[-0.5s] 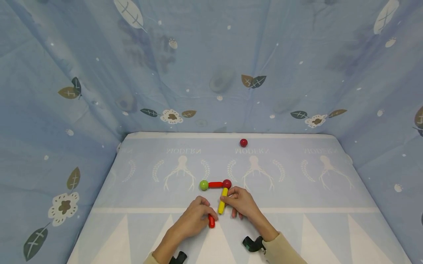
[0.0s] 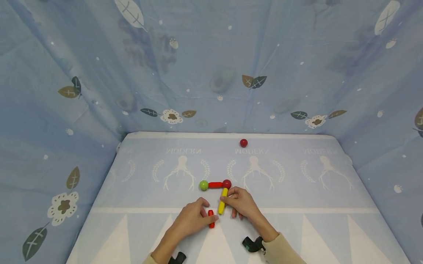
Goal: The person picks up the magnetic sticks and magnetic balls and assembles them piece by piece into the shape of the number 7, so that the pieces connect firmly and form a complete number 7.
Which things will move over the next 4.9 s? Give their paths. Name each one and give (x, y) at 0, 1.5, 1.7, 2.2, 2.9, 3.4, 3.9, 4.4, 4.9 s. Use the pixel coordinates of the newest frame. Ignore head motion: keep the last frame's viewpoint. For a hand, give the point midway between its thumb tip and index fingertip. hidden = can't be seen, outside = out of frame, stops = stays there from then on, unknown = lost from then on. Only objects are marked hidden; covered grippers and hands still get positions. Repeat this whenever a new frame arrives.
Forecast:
red magnetic ball: (244, 143) (244, 143) (244, 143) (244, 143) (244, 143) (244, 143) (244, 143) (242, 141) (231, 152)
left hand: (211, 212) (217, 222) (216, 222) (214, 209) (229, 145) (237, 139) (241, 142) (240, 142) (230, 154)

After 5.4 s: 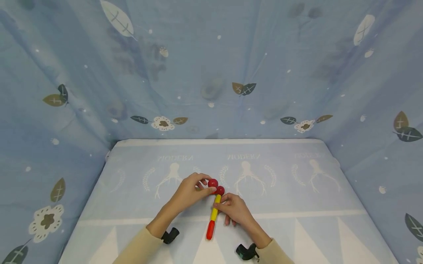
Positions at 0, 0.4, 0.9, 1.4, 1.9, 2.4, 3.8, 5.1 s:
red magnetic stick: (210, 230) (210, 230) (210, 230) (210, 230) (210, 230) (210, 230) (210, 230) (221, 201)
red magnetic ball: (213, 184) (204, 202) (202, 226) (202, 238) (204, 243) (206, 243) (206, 244) (218, 215)
green magnetic ball: (197, 192) (197, 192) (197, 192) (197, 192) (197, 192) (197, 192) (197, 190) (208, 169)
red magnetic stick: (209, 191) (209, 191) (209, 191) (209, 191) (209, 191) (209, 191) (209, 191) (218, 170)
red magnetic ball: (220, 191) (220, 191) (220, 191) (220, 191) (220, 191) (220, 191) (220, 191) (229, 169)
yellow magnetic stick: (216, 208) (216, 208) (216, 208) (216, 208) (216, 208) (216, 208) (216, 206) (226, 183)
left hand: (212, 185) (203, 204) (200, 226) (201, 240) (203, 248) (205, 248) (199, 191) (209, 170)
right hand: (215, 205) (215, 205) (215, 205) (215, 205) (215, 205) (215, 204) (215, 204) (225, 181)

